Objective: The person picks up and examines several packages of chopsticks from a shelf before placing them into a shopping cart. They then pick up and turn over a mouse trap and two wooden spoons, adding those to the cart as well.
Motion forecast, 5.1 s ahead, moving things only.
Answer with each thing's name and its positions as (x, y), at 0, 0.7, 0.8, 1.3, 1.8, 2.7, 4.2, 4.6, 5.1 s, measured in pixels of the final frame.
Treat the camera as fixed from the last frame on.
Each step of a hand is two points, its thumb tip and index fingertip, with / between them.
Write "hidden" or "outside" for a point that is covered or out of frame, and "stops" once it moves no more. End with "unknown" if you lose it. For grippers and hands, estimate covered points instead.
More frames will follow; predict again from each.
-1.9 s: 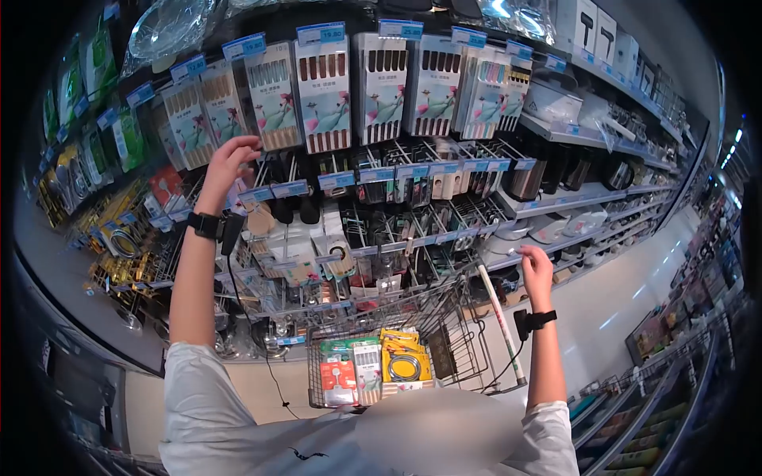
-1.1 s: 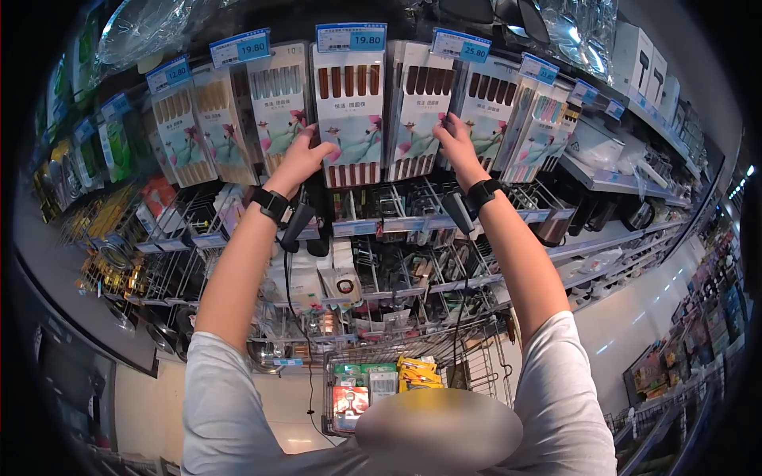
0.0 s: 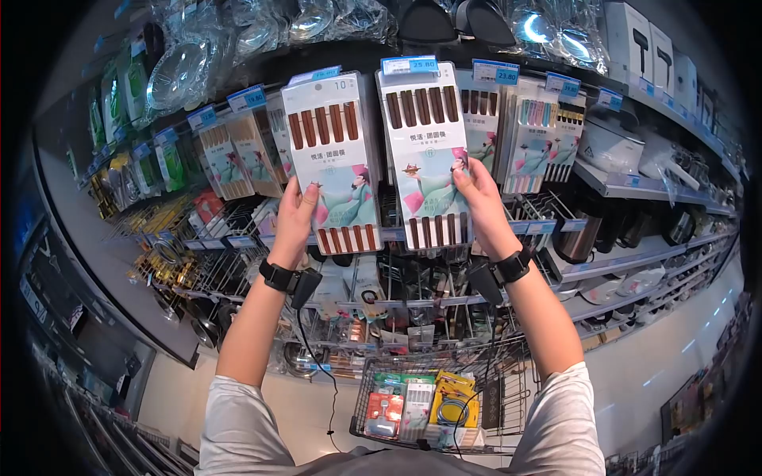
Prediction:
pack of reddish-brown chopsticks: (335, 164) (290, 366) (283, 369) (274, 362) (251, 356) (256, 376) (222, 379) (217, 381) (224, 384)
pack of dark brown chopsticks: (427, 157) (346, 361) (324, 380) (312, 380) (300, 399) (287, 390) (297, 398) (297, 407) (296, 412)
left hand: (315, 184)/(319, 174) (278, 365)/(283, 352) (279, 376)/(286, 363) (276, 402)/(283, 377) (254, 380)/(256, 363) (247, 387)/(256, 374) (230, 390)/(254, 391) (227, 395)/(251, 399) (234, 395)/(256, 394)
right hand: (456, 171)/(451, 163) (366, 381)/(372, 365) (344, 395)/(349, 383) (322, 406)/(337, 392) (315, 416)/(324, 395) (300, 404)/(308, 388) (324, 419)/(294, 419) (326, 424)/(283, 422) (317, 433)/(288, 428)

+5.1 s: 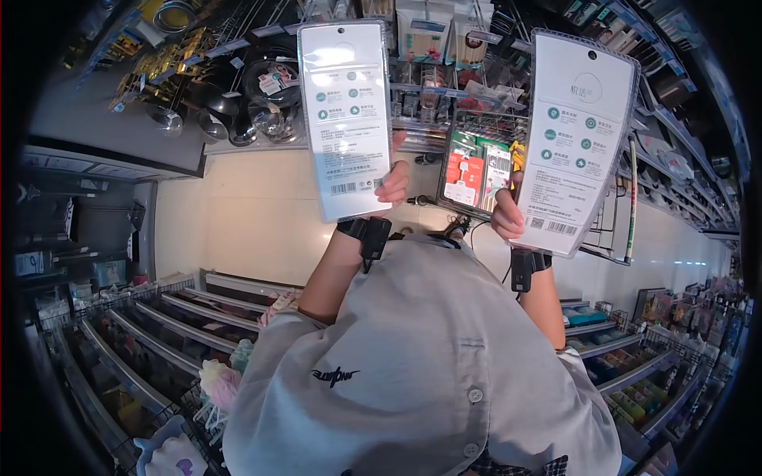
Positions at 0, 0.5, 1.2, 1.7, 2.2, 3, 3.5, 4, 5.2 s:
pack of reddish-brown chopsticks: (348, 121) (362, 120) (370, 126) (390, 122) (477, 115) (619, 130) (631, 133) (653, 134) (527, 156)
pack of dark brown chopsticks: (571, 143) (566, 144) (523, 144) (552, 163) (577, 198) (646, 204) (638, 179) (609, 148) (567, 153)
left hand: (354, 144)/(403, 132) (363, 151)/(419, 160) (374, 150)/(423, 149) (392, 151)/(439, 149) (472, 157)/(510, 162) (605, 148)/(623, 182) (621, 145)/(612, 144) (635, 166)/(629, 154) (534, 158)/(529, 156)
right hand: (544, 181)/(516, 174) (543, 178)/(511, 178) (539, 168)/(486, 161) (559, 190)/(513, 179) (589, 223)/(552, 194) (655, 235)/(639, 200) (658, 214)/(654, 206) (625, 181)/(616, 169) (592, 190)/(591, 188)

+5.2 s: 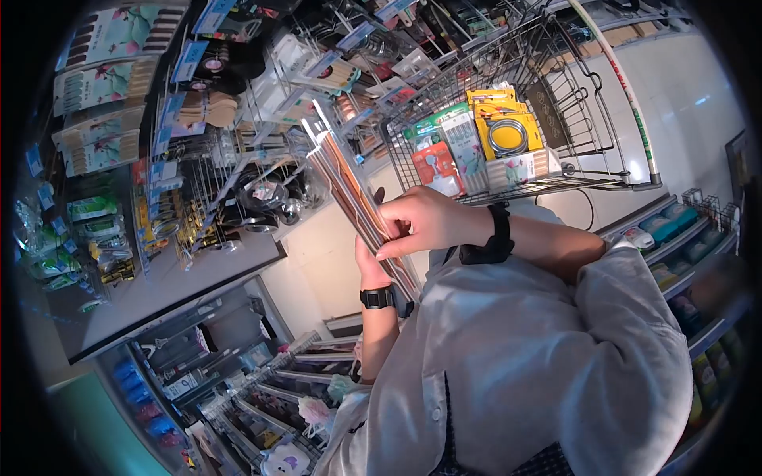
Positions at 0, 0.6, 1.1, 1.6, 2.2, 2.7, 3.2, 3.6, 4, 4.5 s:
pack of dark brown chopsticks: (368, 205) (421, 200) (435, 167) stops
left hand: (356, 224)/(377, 200) (410, 210)/(411, 205) (432, 179)/(429, 180) (437, 206)/(434, 200) (368, 201)/(368, 191) (285, 120)/(291, 104) unknown
right hand: (386, 253)/(406, 232) (433, 208)/(442, 200) (440, 172)/(448, 172) (457, 184)/(464, 184) (508, 191)/(507, 190) unknown

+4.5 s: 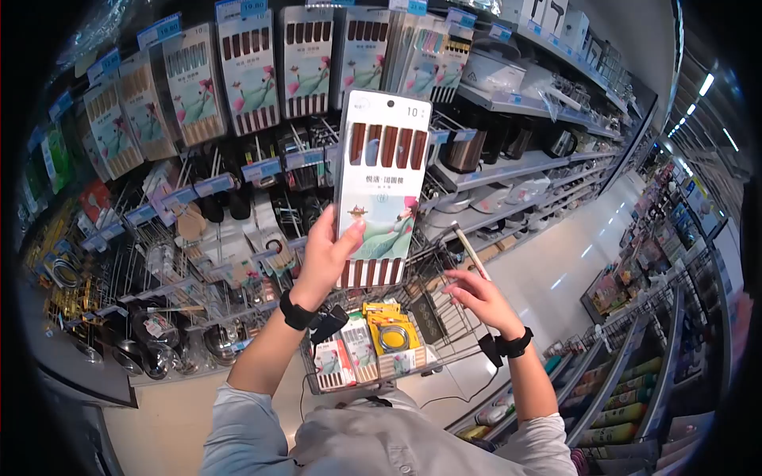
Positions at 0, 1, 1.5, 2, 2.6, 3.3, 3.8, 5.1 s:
pack of mahogany chopsticks: (380, 190) (297, 336) (288, 358) (266, 378) (262, 347) (263, 370) (256, 370) (301, 327)
left hand: (361, 222)/(360, 210) (294, 378)/(289, 363) (275, 383)/(273, 382) (269, 428)/(256, 416) (250, 396)/(239, 382) (253, 387)/(263, 374) (243, 385)/(250, 372) (304, 364)/(289, 343)
right hand: (456, 292)/(449, 272) (311, 351)/(305, 331) (302, 369)/(296, 368) (271, 392)/(258, 384) (281, 374)/(275, 365) (261, 386)/(254, 370) (281, 413)/(244, 374) (332, 390)/(333, 335)

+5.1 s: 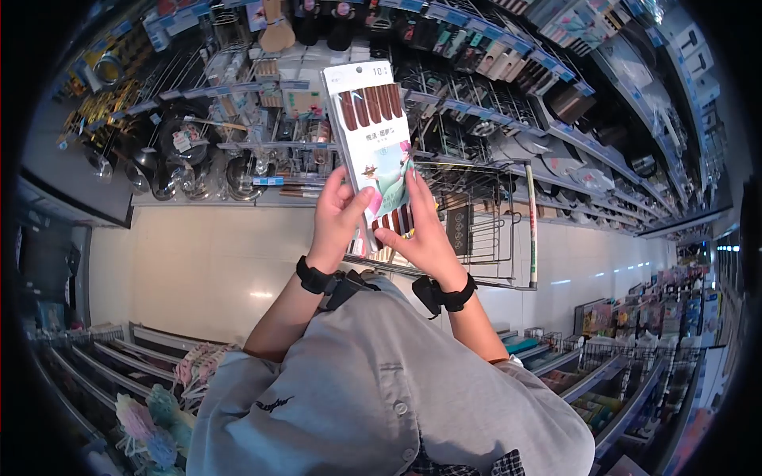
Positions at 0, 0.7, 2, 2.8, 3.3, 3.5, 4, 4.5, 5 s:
pack of mahogany chopsticks: (375, 155) (488, 166) (425, 187) (418, 195) (395, 188) (396, 181) (382, 197) stops
left hand: (370, 188)/(360, 163) (459, 182)/(459, 174) (422, 206)/(420, 203) (413, 219)/(405, 218) (388, 196)/(377, 190) (391, 209)/(388, 192) (369, 227)/(367, 211) (419, 207)/(415, 207) (509, 128)/(513, 129)
right hand: (380, 233)/(415, 173) (506, 197)/(483, 190) (431, 204)/(424, 208) (422, 244)/(419, 220) (408, 200)/(408, 196) (408, 190)/(407, 190) (399, 199)/(401, 193) (462, 230)/(460, 231) (613, 171)/(608, 167)

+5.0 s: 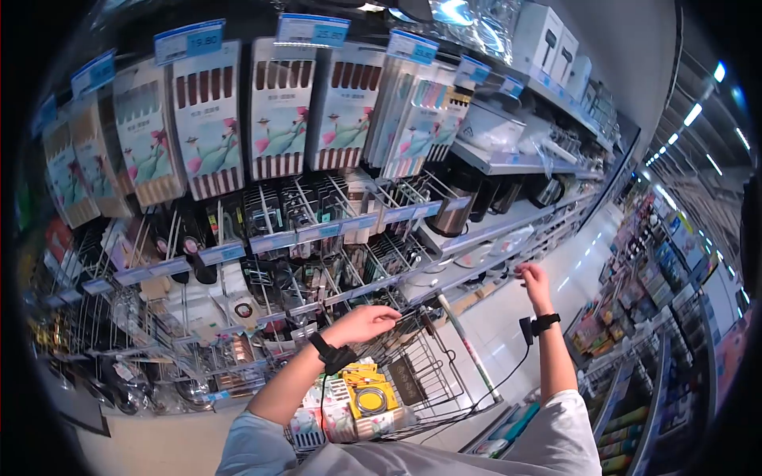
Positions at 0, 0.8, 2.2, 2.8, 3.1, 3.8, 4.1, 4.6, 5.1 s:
pack of pastel multicolored chopsticks: (419, 125) (424, 120) (454, 142) (459, 145) (452, 139) (456, 143) (468, 147) (487, 192) (407, 374)
pack of pastel multicolored chopsticks: hidden hidden hidden hidden hidden hidden hidden (458, 169) (362, 371)
left hand: (393, 324)/(399, 316) (406, 160)/(384, 130) (453, 163)/(436, 151) (456, 161)/(442, 156) (447, 162)/(439, 159) (452, 162)/(439, 146) (465, 166)/(449, 147) (469, 220)/(456, 188) (366, 401)/(360, 384)
right hand: (524, 269)/(517, 268) (424, 159)/(434, 136) (460, 167)/(447, 153) (468, 170)/(460, 159) (458, 169)/(454, 153) (462, 157)/(461, 130) (478, 163)/(476, 135) (490, 198)/(488, 181) (411, 377)/(404, 361)

